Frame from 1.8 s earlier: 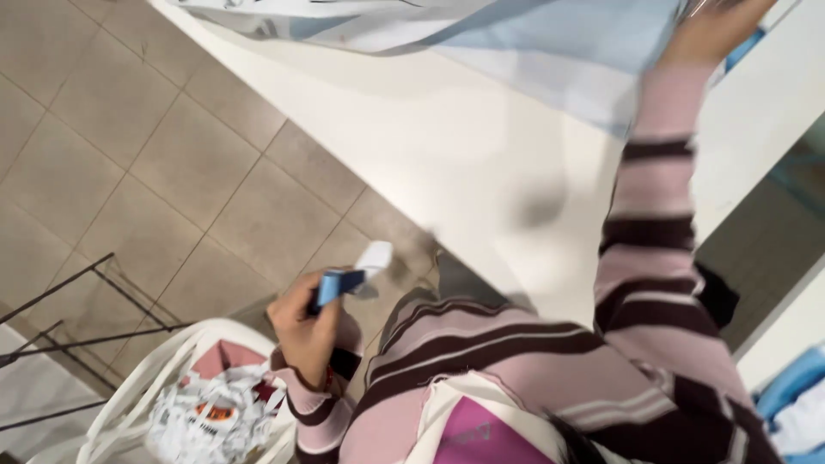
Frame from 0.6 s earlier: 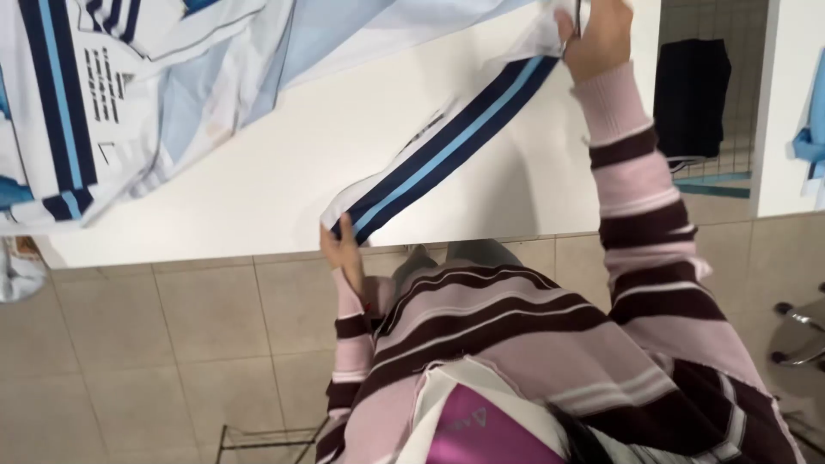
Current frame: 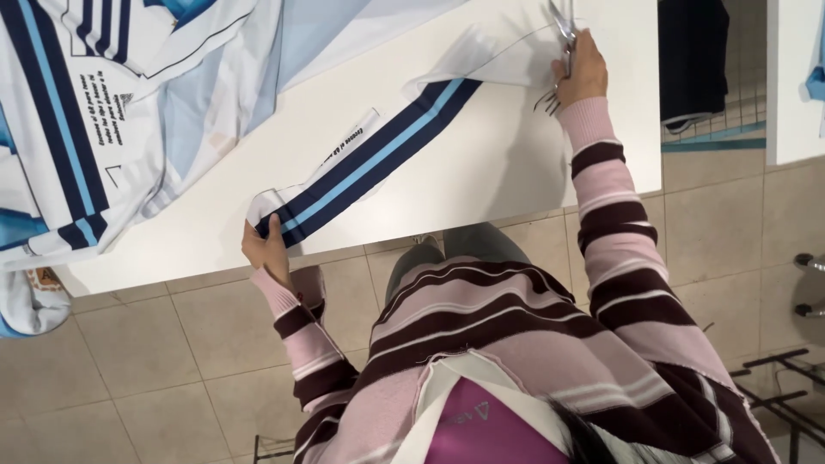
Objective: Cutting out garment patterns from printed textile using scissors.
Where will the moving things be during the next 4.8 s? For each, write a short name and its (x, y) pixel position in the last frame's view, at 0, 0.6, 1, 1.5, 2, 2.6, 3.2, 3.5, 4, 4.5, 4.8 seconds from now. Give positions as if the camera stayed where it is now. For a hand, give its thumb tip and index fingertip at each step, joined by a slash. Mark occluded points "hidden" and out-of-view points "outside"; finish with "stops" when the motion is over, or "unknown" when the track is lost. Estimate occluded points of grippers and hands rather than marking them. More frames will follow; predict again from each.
navy fabric strip with light blue stripe and white margin: (380, 155) (405, 168) (400, 138) (391, 136) (426, 62) (392, 152) stops
metal scissors: (565, 34) (731, 56) (591, 38) (536, 126) (641, 72) (565, 187) (515, 211) (530, 205) (532, 201) (531, 206) (532, 199)
left hand: (274, 216)/(259, 206) (267, 191)/(258, 179) (266, 173)/(242, 150) (271, 175)/(233, 162) (237, 74)/(215, 70) (342, 164)/(318, 128) (498, 186)/(513, 149) stops
right hand: (560, 64)/(576, 41) (702, 77)/(722, 69) (583, 58)/(591, 36) (532, 131)/(539, 110) (628, 65)/(626, 60) (542, 194)/(556, 179) (507, 225)/(507, 229) (517, 213)/(519, 221) (516, 209)/(519, 220) (514, 214)/(517, 225) (517, 207)/(516, 220)

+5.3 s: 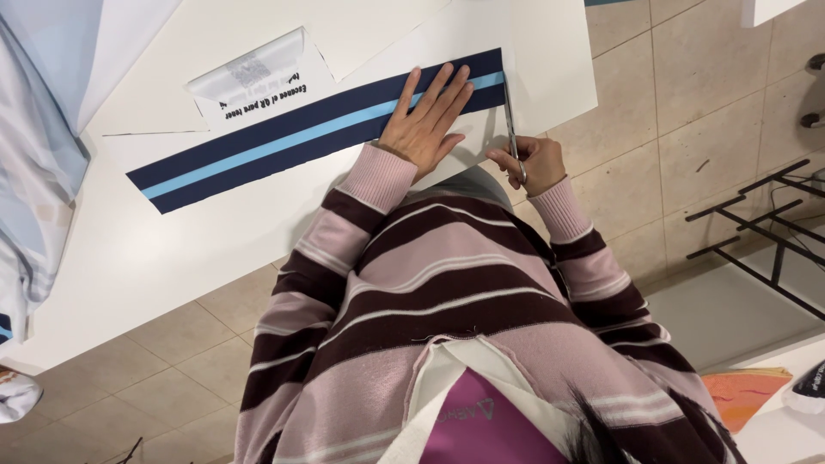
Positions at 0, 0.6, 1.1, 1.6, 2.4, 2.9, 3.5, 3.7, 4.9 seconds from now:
navy fabric strip with light blue stripe and white margin: (317, 130) (318, 132) (319, 133) (320, 132) (318, 137) (325, 127) (301, 125) (307, 121) (339, 39)
metal scissors: (512, 131) (512, 126) (510, 113) (511, 110) (569, 95) (471, 160) (440, 174) (475, 114) (455, 143)
left hand: (466, 138)/(471, 84) (466, 138)/(471, 85) (467, 139)/(473, 86) (469, 140)/(474, 87) (312, 159)/(256, 134) (315, 107)/(244, 27) (206, 88)/(171, 70) (187, 66)/(162, 52) (393, 187)/(400, 179)
right hand: (488, 153)/(499, 164) (487, 141)/(495, 151) (486, 129)/(495, 144) (486, 127)/(497, 145) (519, 121)/(541, 101) (464, 181)/(478, 165) (436, 189)/(440, 170) (454, 139)/(459, 107) (462, 148)/(449, 117)

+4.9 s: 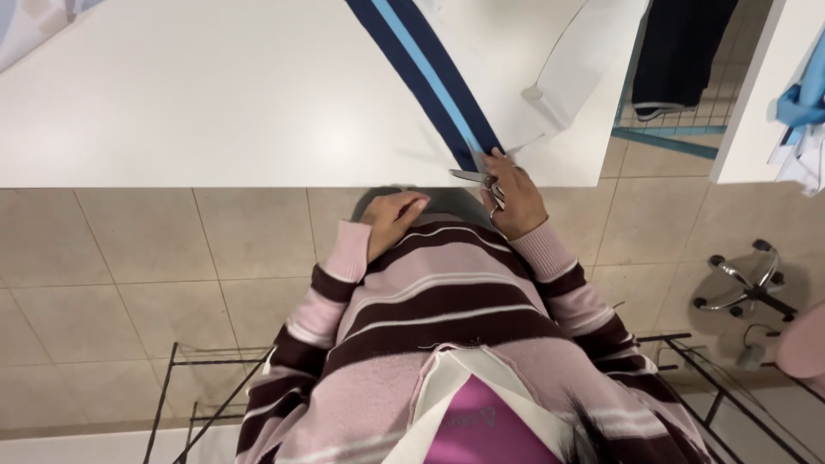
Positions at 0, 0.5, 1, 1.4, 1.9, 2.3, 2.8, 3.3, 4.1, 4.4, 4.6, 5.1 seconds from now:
navy fabric strip with light blue stripe and white margin: (419, 62) (415, 82) (389, 102) (399, 94) (377, 105) (383, 116) stops
metal scissors: (483, 182) (528, 126) (472, 24) (436, 14) (496, 188) (468, 182) (465, 180) (462, 173) (457, 172) (455, 169) (457, 171) (452, 165)
left hand: (421, 201)/(423, 197) (430, 138)/(447, 148) (430, 165)/(436, 183) (432, 169)/(438, 195) (417, 148)/(429, 155) (425, 148)/(429, 151) (425, 146)/(426, 143) (427, 148)/(428, 143) (426, 154)/(426, 148) stops
right hand: (486, 188)/(488, 159) (511, 142)/(522, 110) (477, 51)/(476, 14) (432, 24)/outside (495, 211)/(494, 199) (463, 208)/(465, 201) (458, 209)/(467, 200) (452, 204)/(468, 197) (449, 203)/(460, 201) (446, 200)/(460, 198) (448, 204)/(462, 201) (441, 196)/(456, 195)

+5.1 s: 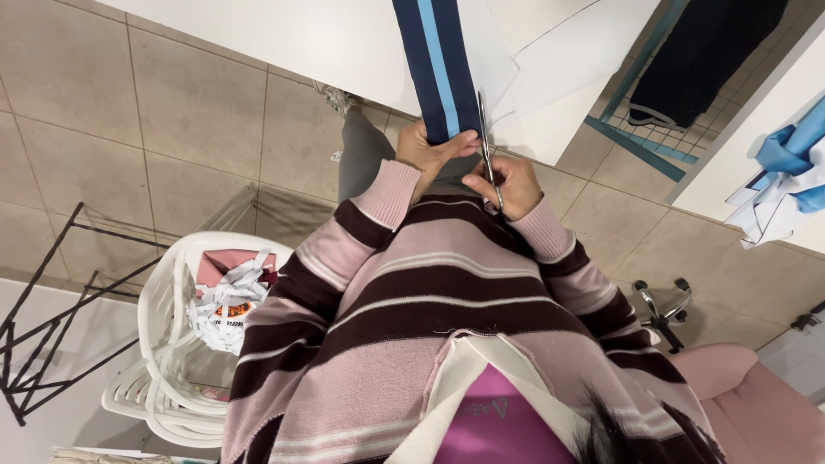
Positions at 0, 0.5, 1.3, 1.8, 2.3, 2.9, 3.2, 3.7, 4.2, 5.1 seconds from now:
navy fabric strip with light blue stripe and white margin: (438, 67) (439, 63) (410, 48) (398, 125) (525, 406) outside outside outside outside outside
metal scissors: (487, 150) (488, 152) (505, 204) (492, 218) (492, 284) (500, 345) (500, 351) (490, 341) (495, 358) (492, 343)
left hand: (469, 134)/(472, 126) (471, 132)/(473, 125) (448, 80)/(459, 73) (375, 107)/(418, 91) (520, 454)/(604, 376) outside outside outside outside outside
right hand: (465, 179)/(477, 183) (465, 182)/(479, 184) (475, 236)/(500, 228) (450, 258)/(484, 244) (415, 319)/(457, 288) (425, 399)/(456, 322) (426, 402)/(468, 339) (417, 382)/(462, 332) (425, 422)/(459, 345) (423, 407)/(466, 333)

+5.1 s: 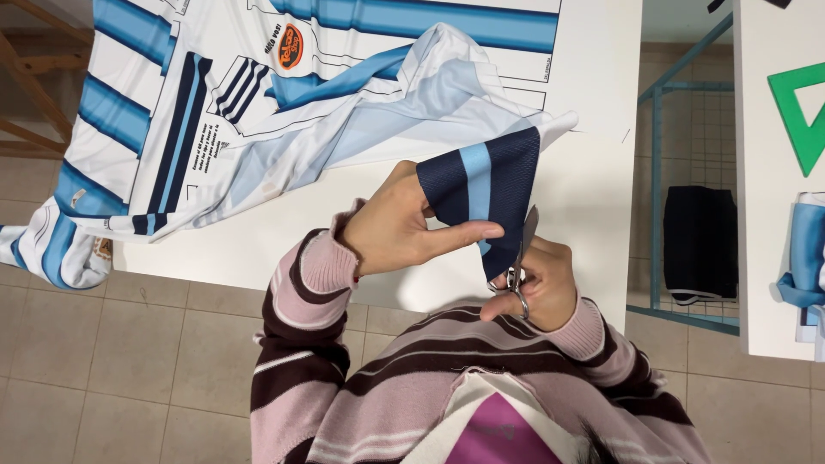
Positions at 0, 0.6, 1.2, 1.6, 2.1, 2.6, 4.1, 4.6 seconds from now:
navy fabric strip with light blue stripe and white margin: (481, 188) (488, 199) (494, 200) (493, 161) (489, 171) (487, 173) (494, 184) (485, 175)
metal scissors: (518, 264) (523, 260) (527, 257) (515, 265) (518, 260) (517, 258) (523, 248) (514, 256)
left hand: (495, 238)/(508, 165) (496, 245)/(511, 181) (503, 247)/(517, 181) (503, 208)/(501, 141) (497, 212)/(496, 168) (493, 211)/(493, 169) (500, 222)/(502, 173) (498, 224)/(496, 153)
right hand: (485, 319)/(506, 279) (487, 317)/(496, 246) (480, 309)/(498, 250) (472, 304)/(498, 277) (481, 314)/(493, 268) (474, 307)/(495, 275) (489, 306)/(499, 265) (470, 300)/(495, 272)

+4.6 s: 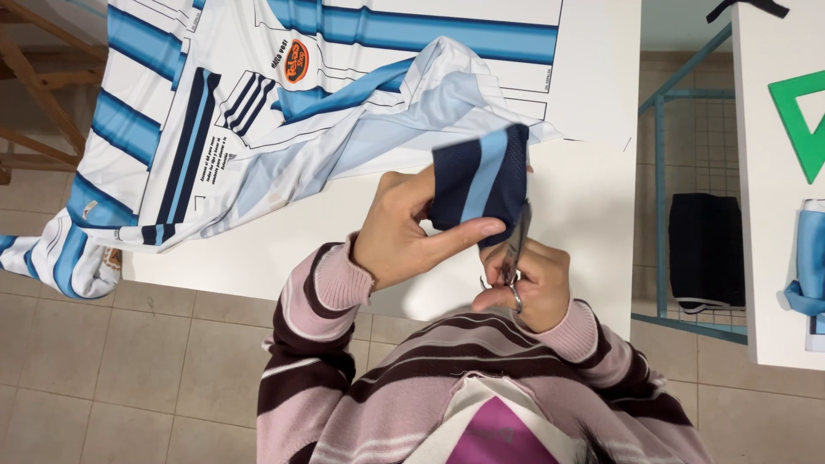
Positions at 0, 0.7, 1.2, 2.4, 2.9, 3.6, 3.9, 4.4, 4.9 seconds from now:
navy fabric strip with light blue stripe and white margin: (481, 180) (482, 211) (470, 208) (482, 203) (470, 197) (471, 191) (472, 192) (470, 194) (477, 204)
metal scissors: (514, 260) (510, 255) (488, 269) (509, 272) (501, 268) (506, 260) stops
left hand: (494, 229)/(492, 158) (456, 198)/(466, 208) (479, 184)/(493, 195) (490, 222)/(519, 180) (487, 230)/(502, 190) (481, 231)/(505, 176) (482, 232)/(507, 177) (484, 233)/(506, 177) (486, 244)/(512, 192)
right hand: (471, 304)/(496, 276) (480, 284)/(502, 277) (470, 309)/(495, 298) (485, 315)/(487, 282) (473, 312)/(479, 277) (471, 304)/(485, 268) (468, 299)/(487, 268) (466, 301)/(493, 276) (475, 310)/(491, 270)

